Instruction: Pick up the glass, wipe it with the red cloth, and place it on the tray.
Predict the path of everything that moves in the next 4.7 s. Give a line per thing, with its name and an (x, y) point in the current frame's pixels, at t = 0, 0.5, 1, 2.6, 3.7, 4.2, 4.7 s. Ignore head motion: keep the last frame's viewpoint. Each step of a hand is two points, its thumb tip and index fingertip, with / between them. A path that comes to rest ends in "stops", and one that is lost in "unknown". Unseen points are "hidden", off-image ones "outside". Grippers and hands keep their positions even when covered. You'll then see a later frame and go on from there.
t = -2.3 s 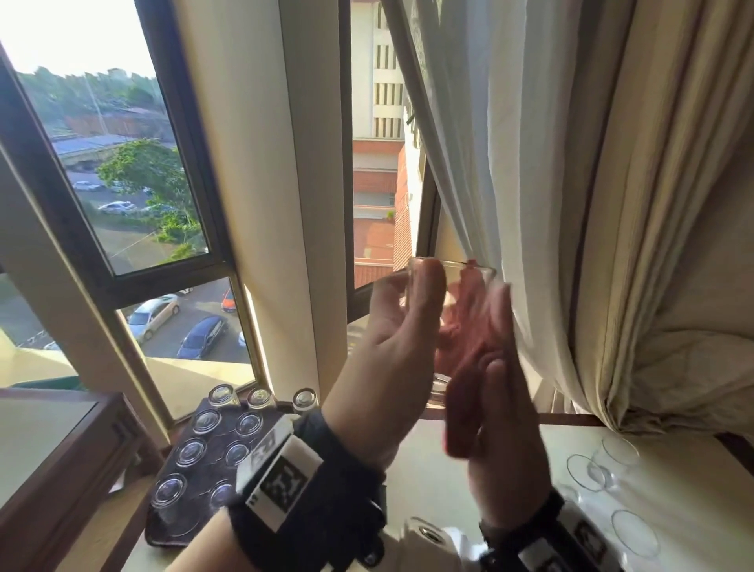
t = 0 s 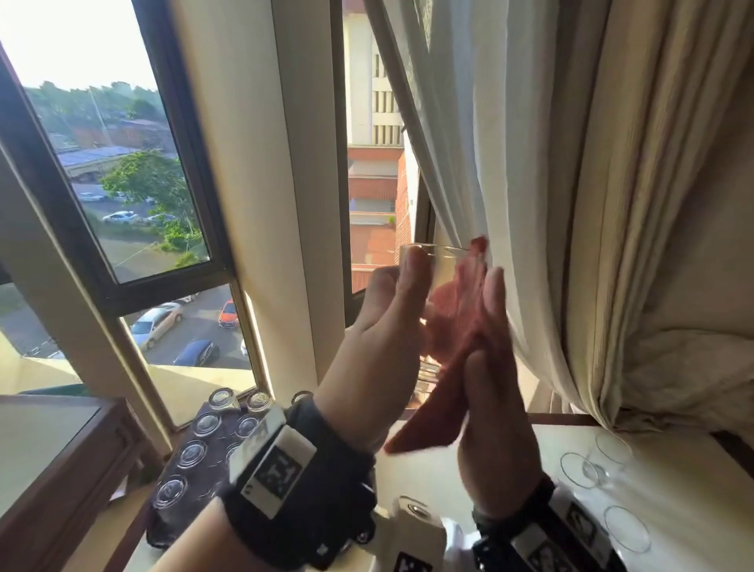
clear drinking glass: hidden hidden (426, 332) hidden (398, 331) (378, 332) (358, 322)
red cloth: hidden hidden (441, 381) hidden (407, 348) (394, 364) (381, 378)

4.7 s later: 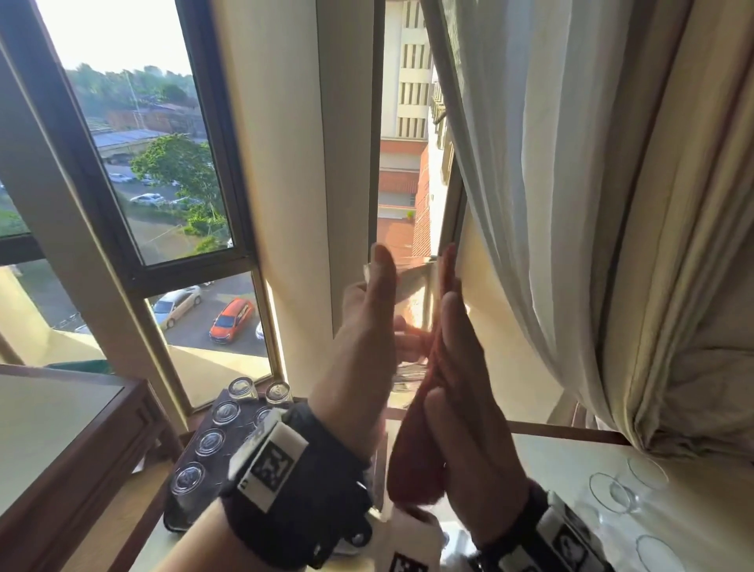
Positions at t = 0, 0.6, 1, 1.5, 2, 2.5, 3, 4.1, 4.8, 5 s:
clear drinking glass: (403, 330) (429, 335) (402, 315) (402, 349) (342, 353) (377, 378) (433, 385) (435, 302) (419, 299) (401, 280)
red cloth: (428, 395) (451, 359) (421, 398) (434, 348) (382, 381) (432, 411) (485, 386) (436, 392) (430, 402) (445, 385)
left hand: (383, 247)/(411, 274) (405, 269)/(437, 293) (437, 261)/(441, 280) (398, 387)/(361, 312) (353, 391)/(313, 331) (385, 416)/(350, 350) (454, 432)/(403, 369) (447, 294)/(461, 340) (431, 298)/(446, 337) (427, 282)/(424, 298)
right hand: (427, 374)/(452, 299) (468, 353)/(484, 272) (419, 400)/(437, 323) (476, 337)/(466, 295) (402, 355)/(392, 310) (461, 345)/(425, 317) (525, 334)/(458, 328) (444, 362)/(450, 349) (430, 363)/(447, 344) (439, 358)/(476, 338)

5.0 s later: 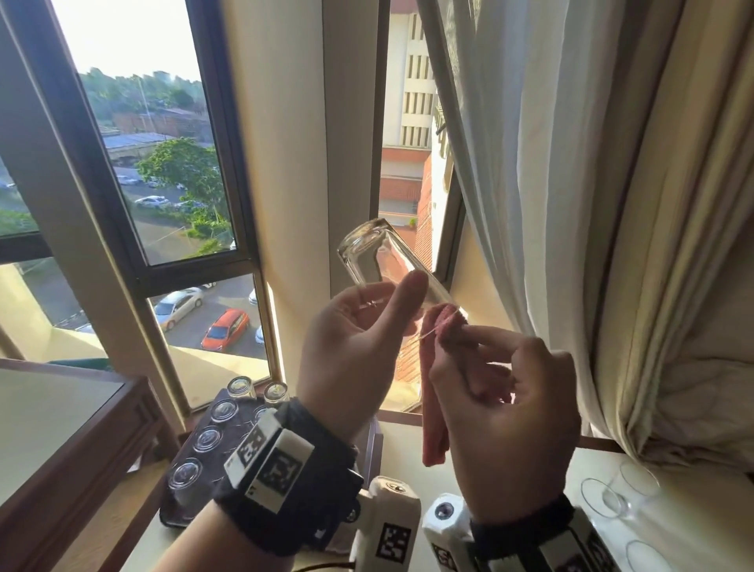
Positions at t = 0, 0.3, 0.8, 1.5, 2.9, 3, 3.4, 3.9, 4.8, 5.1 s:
clear drinking glass: (395, 278) (431, 285) (446, 295) (436, 293) (459, 281) (445, 290) (456, 302) (457, 320) (413, 355) (358, 334)
red cloth: (434, 377) (453, 374) (441, 317) (434, 297) (476, 299) (462, 311) (457, 304) (465, 323) (413, 363) (406, 387)
left hand: (418, 280)/(417, 297) (444, 287)/(462, 325) (447, 305)/(454, 328) (438, 301)/(442, 320) (435, 295)/(447, 301) (423, 260)/(448, 297) (447, 295)/(455, 297) (453, 301)/(454, 311) (415, 341)/(420, 357) (365, 327)/(372, 332)
right hand: (429, 352)/(464, 334) (424, 351)/(447, 324) (402, 388)/(405, 340) (386, 364)/(391, 306) (470, 316)/(480, 322) (446, 342)/(451, 331) (406, 380)/(427, 292) (418, 409)/(427, 323) (376, 423)/(386, 355) (404, 384)/(396, 383)

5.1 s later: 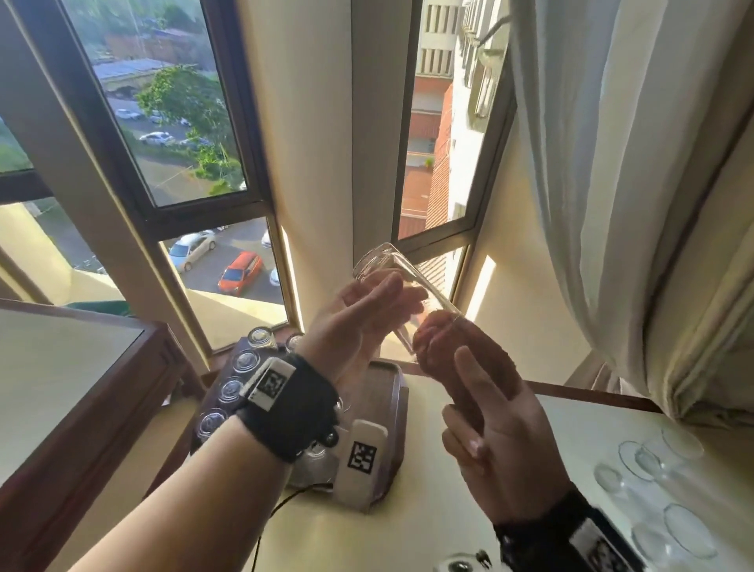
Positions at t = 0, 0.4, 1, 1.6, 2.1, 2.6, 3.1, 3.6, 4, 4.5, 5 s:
clear drinking glass: (403, 295) (392, 356) (384, 363) stops
red cloth: (463, 360) (481, 417) (502, 449) (542, 465) outside outside outside (656, 548) (572, 415) (520, 404) (497, 465)
clear drinking glass: (626, 468) (626, 468) (626, 468) (626, 468) (626, 468) (635, 469) (617, 450) (528, 423) (482, 384) (459, 364) (445, 357)
left hand: (414, 287)/(417, 291) (414, 362)/(384, 334) (391, 373)/(380, 350) (444, 356)/(414, 329) (619, 508)/(601, 460) (659, 501)/(636, 432) (649, 467)/(614, 422) (560, 443)/(527, 387) (508, 384)/(446, 319) (481, 331)/(430, 302) (468, 320)/(421, 294)
right hand: (465, 359)/(446, 352) (469, 428)/(483, 411) (494, 457)/(494, 443) (561, 476)/(571, 465) outside outside outside (658, 505)/(647, 500) (586, 404)/(581, 387) (531, 365)/(537, 363) (506, 410)/(505, 419)

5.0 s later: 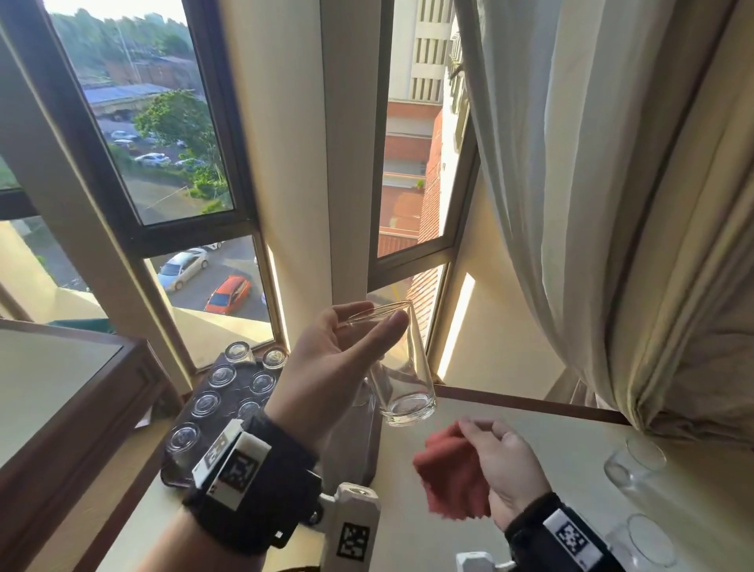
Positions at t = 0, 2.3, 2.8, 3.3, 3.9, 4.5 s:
red cloth: (454, 472) (444, 321) (457, 336) (470, 329) (505, 279) (453, 308)
clear drinking glass: (392, 363) (416, 301) (419, 299) (436, 310) (468, 324) (424, 304)
left hand: (402, 325)/(374, 305) (393, 233)/(436, 257) (467, 244)/(445, 281) (417, 253)/(437, 271) (445, 255)/(466, 279) (433, 235)/(453, 260)
right hand: (463, 418)/(463, 427) (471, 364)/(443, 285) (464, 363)/(441, 316) (520, 327)/(494, 262) (530, 293)/(480, 241) (477, 333)/(464, 263)

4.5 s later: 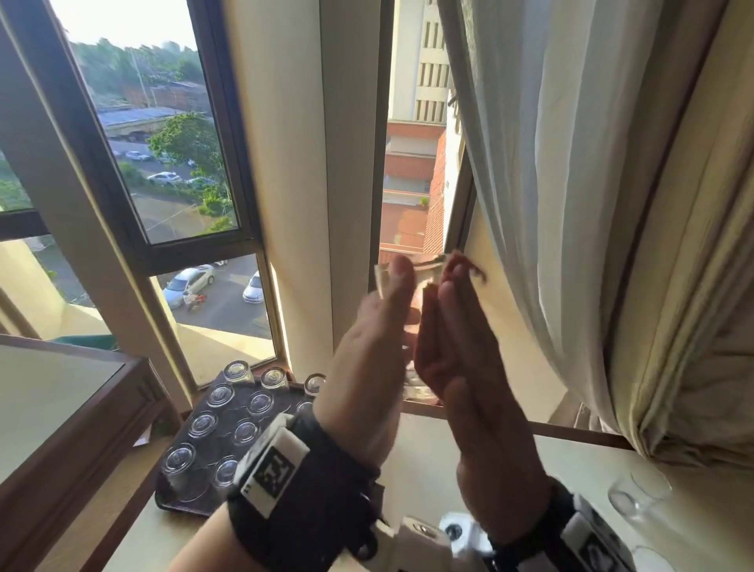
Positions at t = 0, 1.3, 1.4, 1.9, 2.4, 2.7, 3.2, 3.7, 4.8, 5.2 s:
red cloth: (436, 336) (463, 321) (444, 354) (451, 365) (462, 370) (486, 310) (465, 329) (462, 352) (524, 300) (500, 329)
clear drinking glass: (411, 330) (435, 336) (419, 321) (424, 323) (426, 316) (458, 322) (440, 311) (430, 280) (485, 312) (462, 304)
left hand: (417, 265)/(441, 286) (420, 269)/(455, 286) (394, 260)/(429, 274) (399, 261)/(427, 274) (474, 264)/(420, 277) (445, 253)/(477, 289) (426, 235)/(457, 265) (457, 213)/(437, 229) (458, 255)/(482, 281) (512, 262)/(454, 274)
right hand: (458, 361)/(448, 292) (455, 326)/(459, 252) (437, 360)/(438, 286) (446, 395)/(440, 330) (480, 371)/(469, 303) (495, 334)/(492, 266) (489, 335)/(467, 268) (473, 359)/(460, 291) (545, 295)/(530, 229) (528, 319)/(526, 251)

